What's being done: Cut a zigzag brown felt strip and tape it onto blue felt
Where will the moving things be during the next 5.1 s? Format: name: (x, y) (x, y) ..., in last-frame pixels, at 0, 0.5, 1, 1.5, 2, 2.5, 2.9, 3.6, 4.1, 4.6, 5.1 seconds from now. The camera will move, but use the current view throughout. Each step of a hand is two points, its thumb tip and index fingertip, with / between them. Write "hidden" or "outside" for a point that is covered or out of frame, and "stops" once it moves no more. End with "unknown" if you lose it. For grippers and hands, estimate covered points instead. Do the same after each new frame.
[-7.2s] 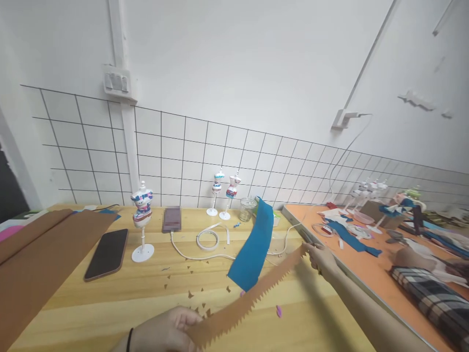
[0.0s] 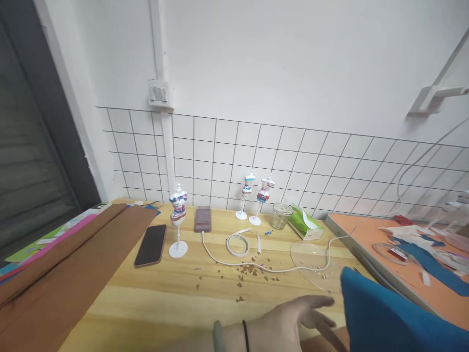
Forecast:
brown zigzag felt strip: (322, 343) (322, 343) (322, 343) (322, 343) outside outside outside outside outside outside outside
blue felt piece: hidden (326, 326) (287, 315) (247, 318) (241, 324) stops
left hand: outside/(321, 294) outside/(283, 347) outside/(236, 331) (178, 330)/(187, 302) (175, 319)/(186, 292) outside outside/(144, 345) outside (147, 345)/outside (142, 326)/outside outside/(143, 345)

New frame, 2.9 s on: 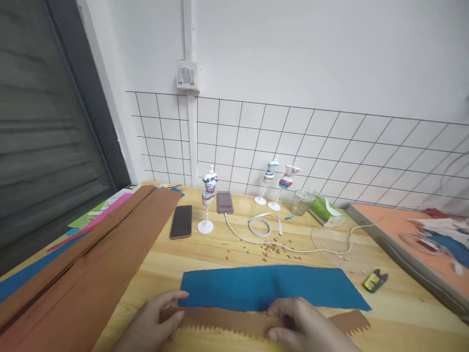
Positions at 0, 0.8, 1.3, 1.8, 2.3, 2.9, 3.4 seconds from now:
brown zigzag felt strip: (260, 324) (267, 314) (277, 320) (278, 322) (280, 322) (273, 306) (274, 310)
left hand: (186, 314)/(190, 295) (191, 307)/(187, 308) (195, 294)/(186, 312) (190, 280)/(186, 300) (188, 315)/(187, 296) (189, 302)/(185, 285) (190, 302)/(187, 286)
right hand: (278, 335)/(272, 331) (349, 296)/(346, 298) (369, 299)/(361, 298) (371, 306)/(363, 297) (376, 305)/(369, 295) (367, 300)/(362, 290) (369, 304)/(359, 293)

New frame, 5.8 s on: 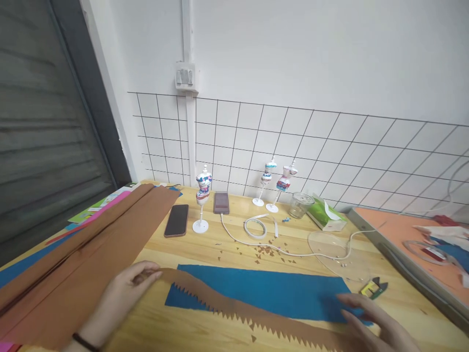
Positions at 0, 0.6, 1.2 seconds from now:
brown zigzag felt strip: (245, 313) (227, 302) (251, 278)
left hand: (163, 273)/(159, 271) (154, 247)/(150, 248) (230, 269)/(235, 280)
right hand: (332, 310)/(325, 299) (217, 293)/(216, 293) (249, 262)/(241, 262)

